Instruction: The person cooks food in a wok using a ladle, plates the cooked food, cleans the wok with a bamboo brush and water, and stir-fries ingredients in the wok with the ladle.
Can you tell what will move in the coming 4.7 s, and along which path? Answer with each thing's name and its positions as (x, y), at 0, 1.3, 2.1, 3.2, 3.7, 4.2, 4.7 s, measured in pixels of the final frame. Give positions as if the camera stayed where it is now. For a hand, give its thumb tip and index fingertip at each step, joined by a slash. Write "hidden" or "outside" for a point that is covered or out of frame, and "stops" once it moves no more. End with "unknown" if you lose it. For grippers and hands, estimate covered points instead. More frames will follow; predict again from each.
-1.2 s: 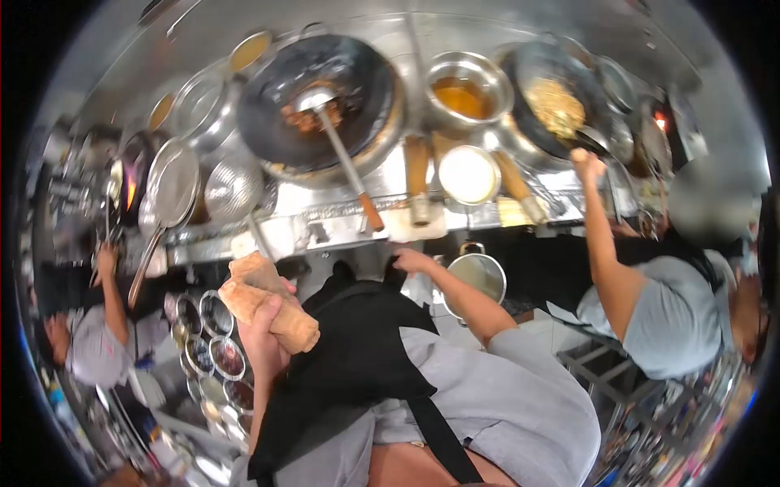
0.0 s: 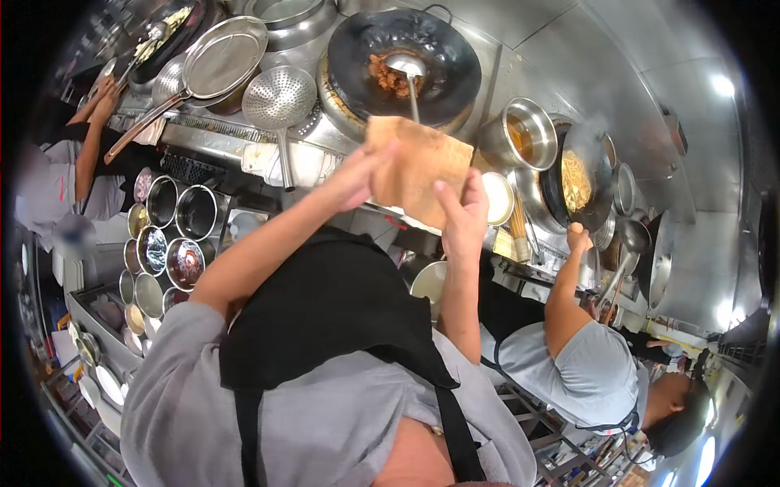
folded orange cloth: (417, 168) (159, 181) (261, 199) (305, 212) (317, 199) (358, 204) (336, 244)
long metal ladle with wooden grip: (413, 97) (404, 117) (467, 107) (402, 99) (434, 97) (419, 86) (431, 144)
left hand: (400, 148)/(409, 141) (126, 234)/(177, 238) (274, 185)/(291, 182) (305, 233)/(320, 208) (317, 217)/(327, 188) (365, 222)/(366, 185) (363, 260)/(344, 210)
right hand: (431, 185)/(440, 166) (410, 175)/(419, 164) (460, 162)/(456, 161) (410, 163)/(417, 159) (422, 134)/(421, 139) (411, 124)/(416, 126) (457, 209)/(457, 209)

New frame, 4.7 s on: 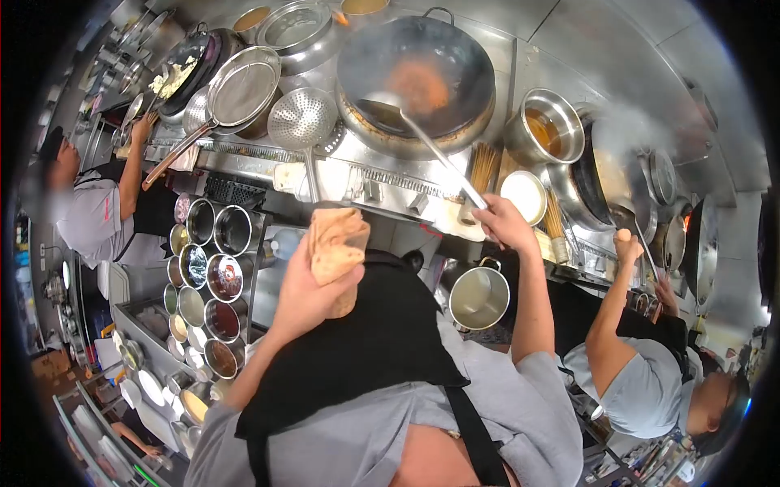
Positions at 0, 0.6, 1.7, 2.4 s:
folded orange cloth: (336, 253) (347, 184) (322, 216) (303, 248)
long metal ladle with wooden grip: (431, 147) (458, 122) (411, 121) (457, 131)
left hand: (361, 267)/(344, 220) (357, 182)/(344, 173) (330, 203)/(334, 201) (298, 236)/(319, 231)
right hand: (475, 211)/(477, 212) (480, 172)/(482, 182) (432, 183)/(439, 180) (424, 252)/(429, 235)

